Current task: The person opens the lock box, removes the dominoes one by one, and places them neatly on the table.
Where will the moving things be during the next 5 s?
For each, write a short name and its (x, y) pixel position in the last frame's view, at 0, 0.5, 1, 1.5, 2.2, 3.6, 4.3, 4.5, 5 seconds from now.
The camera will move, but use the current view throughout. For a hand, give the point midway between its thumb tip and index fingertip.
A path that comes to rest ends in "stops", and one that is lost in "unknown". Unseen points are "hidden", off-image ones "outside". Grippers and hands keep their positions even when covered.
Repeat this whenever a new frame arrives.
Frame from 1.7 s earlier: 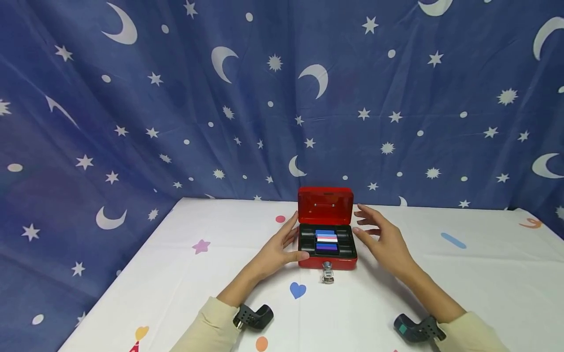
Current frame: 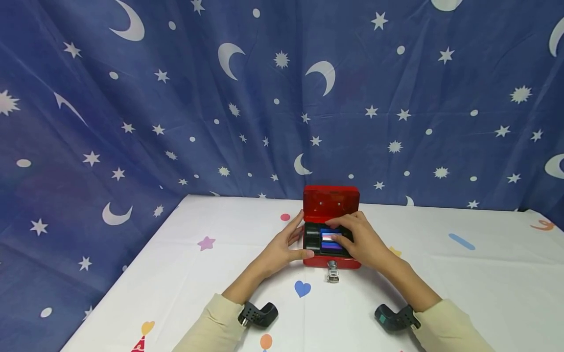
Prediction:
blue domino: (330, 231) (330, 232) (331, 232) (331, 231) (343, 221) (385, 213) (385, 226) stops
right hand: (328, 232) (330, 229) (331, 233) (332, 231) (348, 219) (386, 210) (387, 222) stops

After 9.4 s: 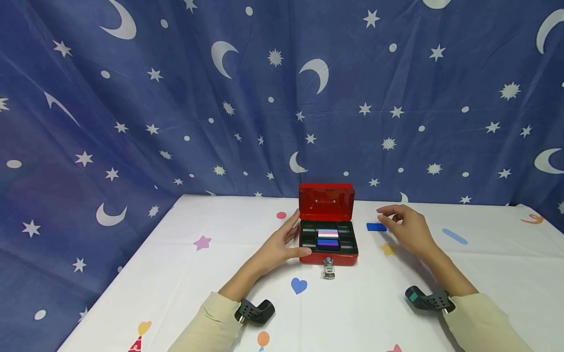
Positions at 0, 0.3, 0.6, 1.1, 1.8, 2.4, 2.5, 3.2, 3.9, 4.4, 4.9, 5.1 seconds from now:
light blue domino: (328, 231) (328, 231) (328, 231) (328, 231) (326, 231) (326, 231) (326, 231) (326, 229) (339, 215) (359, 211) (376, 214) (385, 215)
right hand: (378, 216) (367, 213) (353, 216) (331, 226) (326, 231) (325, 232) (325, 232) (326, 228) (339, 213) (359, 210) (376, 211) (385, 211)

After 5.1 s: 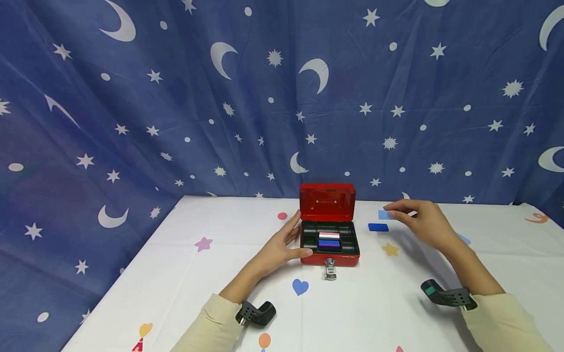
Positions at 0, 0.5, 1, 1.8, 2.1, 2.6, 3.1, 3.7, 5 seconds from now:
light blue domino: (386, 215) (399, 221) (400, 228) stops
right hand: (386, 212) (398, 218) (399, 225) (399, 225) (399, 227) (400, 226) (391, 217) (345, 224) (325, 238)

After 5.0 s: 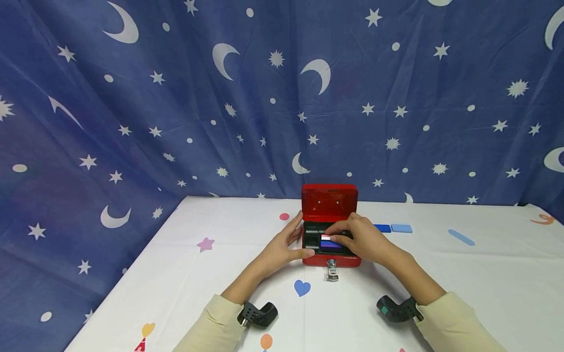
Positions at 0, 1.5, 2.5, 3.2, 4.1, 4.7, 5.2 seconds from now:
pink domino: (328, 236) (332, 228) (381, 224) (384, 239) (383, 239) (381, 238) (387, 239)
right hand: (327, 239) (331, 228) (380, 223) (382, 237) stops

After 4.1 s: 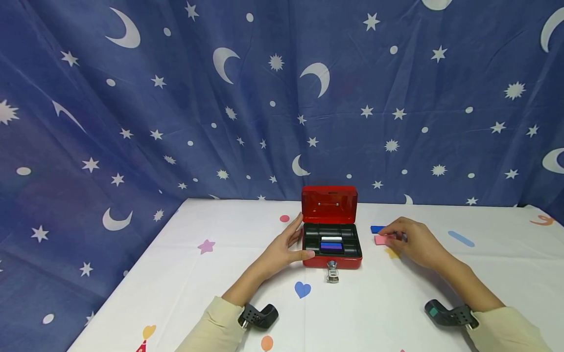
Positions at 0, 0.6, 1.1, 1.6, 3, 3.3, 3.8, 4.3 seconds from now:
right hand: (382, 239) (382, 240) (380, 238) (364, 230) (333, 239) stops

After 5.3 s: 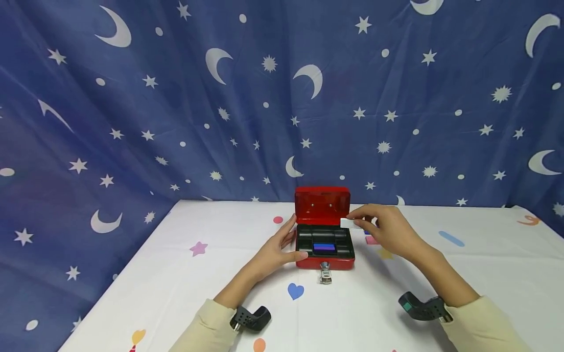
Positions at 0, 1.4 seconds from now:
white domino: (347, 223) (389, 229)
right hand: (352, 223) (392, 227)

